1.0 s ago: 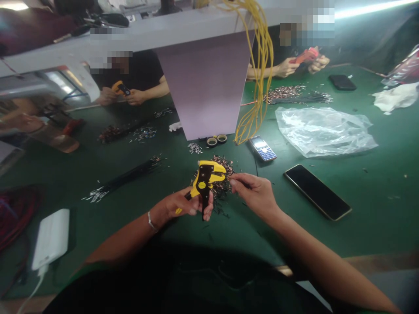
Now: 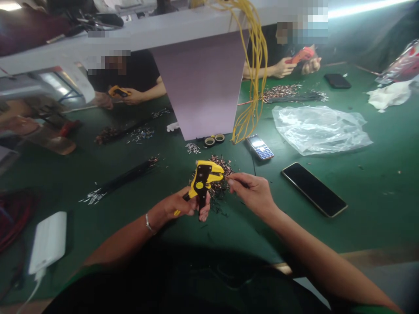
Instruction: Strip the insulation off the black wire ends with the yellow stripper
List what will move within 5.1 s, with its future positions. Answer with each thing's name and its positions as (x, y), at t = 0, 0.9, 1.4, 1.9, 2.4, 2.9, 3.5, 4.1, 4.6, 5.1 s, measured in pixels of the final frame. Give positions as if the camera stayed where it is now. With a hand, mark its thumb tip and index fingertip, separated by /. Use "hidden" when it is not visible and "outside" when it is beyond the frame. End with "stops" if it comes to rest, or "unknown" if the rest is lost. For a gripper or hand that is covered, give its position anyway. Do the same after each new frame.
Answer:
yellow and black wire stripper: (200, 185) (201, 186) (199, 185) (199, 183) (194, 174) (196, 180) (199, 183) stops
left hand: (192, 217)/(207, 204) (194, 217)/(207, 204) (202, 212)/(206, 206) (204, 209)/(201, 204) (197, 200)/(198, 195) (186, 208)/(204, 199) (186, 211)/(208, 204) (189, 214)/(207, 206) stops

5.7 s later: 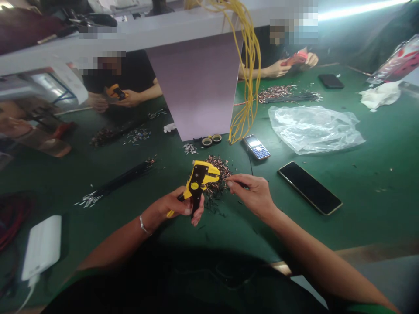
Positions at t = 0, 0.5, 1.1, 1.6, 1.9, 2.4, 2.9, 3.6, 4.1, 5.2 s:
yellow and black wire stripper: (195, 186) (195, 186) (196, 181) (185, 172) (186, 170) (192, 175) (192, 174) (197, 183) (201, 186) (204, 187)
small bunch of short black wires: (228, 179) (228, 179) (228, 179) (227, 179) (222, 190) (216, 197) (225, 185) (224, 186) (219, 189) (217, 195)
left hand: (189, 214)/(201, 207) (196, 214)/(200, 208) (199, 209)/(198, 205) (189, 197)/(196, 189) (196, 195)/(197, 186) (202, 199)/(200, 191) (191, 202)/(201, 190) (194, 214)/(206, 198) (198, 217)/(210, 200) (209, 211)/(205, 209)
right hand: (230, 182)/(223, 183) (230, 181)/(224, 182) (228, 182)/(224, 183) (228, 182)/(224, 184) (224, 191)/(217, 192) (217, 200)/(210, 202) (227, 186)/(221, 189) (225, 187)/(221, 194) (223, 191)/(219, 201) (218, 194)/(216, 206)

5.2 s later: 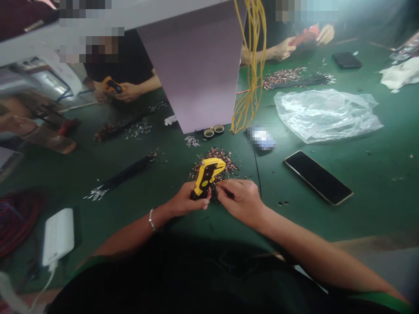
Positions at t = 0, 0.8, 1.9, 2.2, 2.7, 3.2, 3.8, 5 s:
yellow and black wire stripper: (206, 179) (201, 176) (200, 180) (199, 181) (199, 179) (187, 167) (190, 166) (197, 178)
small bunch of short black wires: (219, 186) (228, 166) (228, 170) (228, 170) (228, 170) (228, 171) (216, 191) (233, 167)
left hand: (211, 202)/(207, 201) (194, 204)/(207, 194) (195, 209)/(208, 199) (199, 208)/(207, 200) (204, 202)/(203, 198) (198, 191)/(199, 185) (201, 189)/(201, 181) (189, 210)/(207, 197)
right hand: (220, 186)/(218, 197) (230, 171)/(222, 168) (229, 174)/(224, 174) (229, 174)/(225, 174) (229, 173)/(225, 173) (229, 175)/(226, 177) (219, 191)/(215, 195) (235, 170)/(234, 171)

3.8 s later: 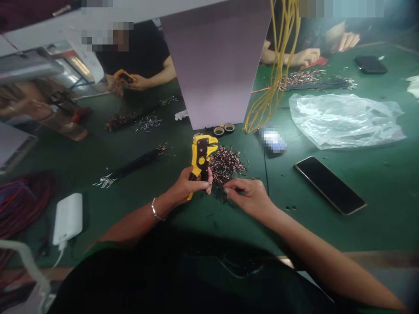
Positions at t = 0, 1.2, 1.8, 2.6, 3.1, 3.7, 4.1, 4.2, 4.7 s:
yellow and black wire stripper: (201, 161) (209, 174) (206, 173) (205, 172) (208, 169) (208, 173) stops
small bunch of short black wires: (225, 188) (246, 166) (245, 167) (244, 168) (248, 167) (245, 167) stops
left hand: (211, 185)/(211, 177) (199, 205)/(217, 194) (202, 204)/(216, 194) (210, 199)/(211, 194) (204, 198)/(213, 191) (201, 202)/(217, 194) stops
right hand: (228, 189)/(223, 193) (248, 170)/(246, 170) (245, 171)/(243, 173) stops

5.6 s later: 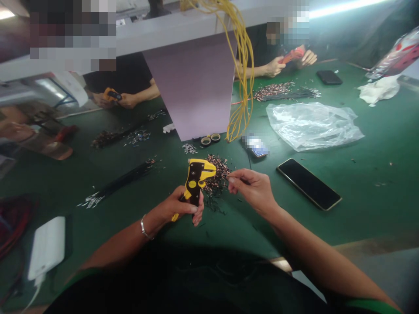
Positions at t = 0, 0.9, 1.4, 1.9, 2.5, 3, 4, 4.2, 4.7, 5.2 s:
yellow and black wire stripper: (192, 184) (185, 174) (183, 170) (189, 175) (189, 174) (193, 178) (199, 185) (200, 184) (201, 184) (198, 181)
small bunch of short black wires: (228, 176) (228, 176) (218, 195) (218, 196) (219, 196) (226, 183) (219, 190) (218, 191) (217, 192) (221, 188)
left hand: (198, 212)/(200, 206) (192, 200)/(193, 195) (194, 194)/(195, 185) (198, 200)/(198, 191) (197, 199)/(197, 190) (193, 207)/(204, 192) (205, 211)/(208, 202) (205, 209)/(208, 203) (208, 207)/(205, 205) (201, 206)/(203, 199)
right hand: (230, 179)/(228, 181) (229, 180)/(227, 181) (220, 196)/(217, 200) (220, 197)/(217, 201) (222, 196)/(220, 201) (227, 185)/(224, 188) (223, 192)/(216, 195) (222, 192)/(216, 196) (221, 195)/(214, 199) (221, 191)/(217, 193)

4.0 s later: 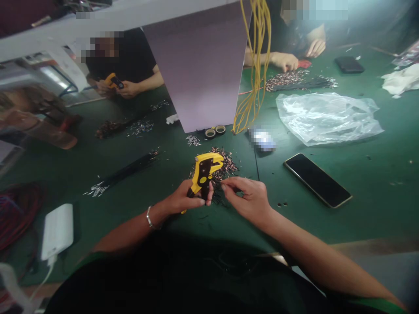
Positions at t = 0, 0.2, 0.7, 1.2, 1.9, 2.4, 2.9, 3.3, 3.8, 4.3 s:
yellow and black wire stripper: (202, 177) (204, 177) (204, 177) (201, 173) (202, 180) (202, 182) (201, 182) (200, 181) (196, 171) (197, 174)
small bunch of short black wires: (223, 183) (222, 184) (220, 185) (225, 181) (228, 171) (227, 172) (227, 173) (228, 172) (234, 171) (233, 170)
left hand: (208, 203)/(211, 195) (208, 202)/(211, 195) (211, 200)/(208, 197) (204, 198)/(205, 191) (195, 210)/(211, 199) (195, 211)/(210, 200) (200, 209)/(207, 203) (203, 207)/(204, 202) (199, 198)/(203, 190) (193, 202)/(206, 192)
right hand: (227, 185)/(219, 188) (226, 185)/(219, 189) (224, 188)/(218, 192) (225, 184)/(221, 186) (228, 174)/(227, 175) (227, 177)/(226, 177) (228, 177)/(226, 176) (229, 176)/(227, 175) (230, 174)/(229, 176) (232, 174)/(231, 175)

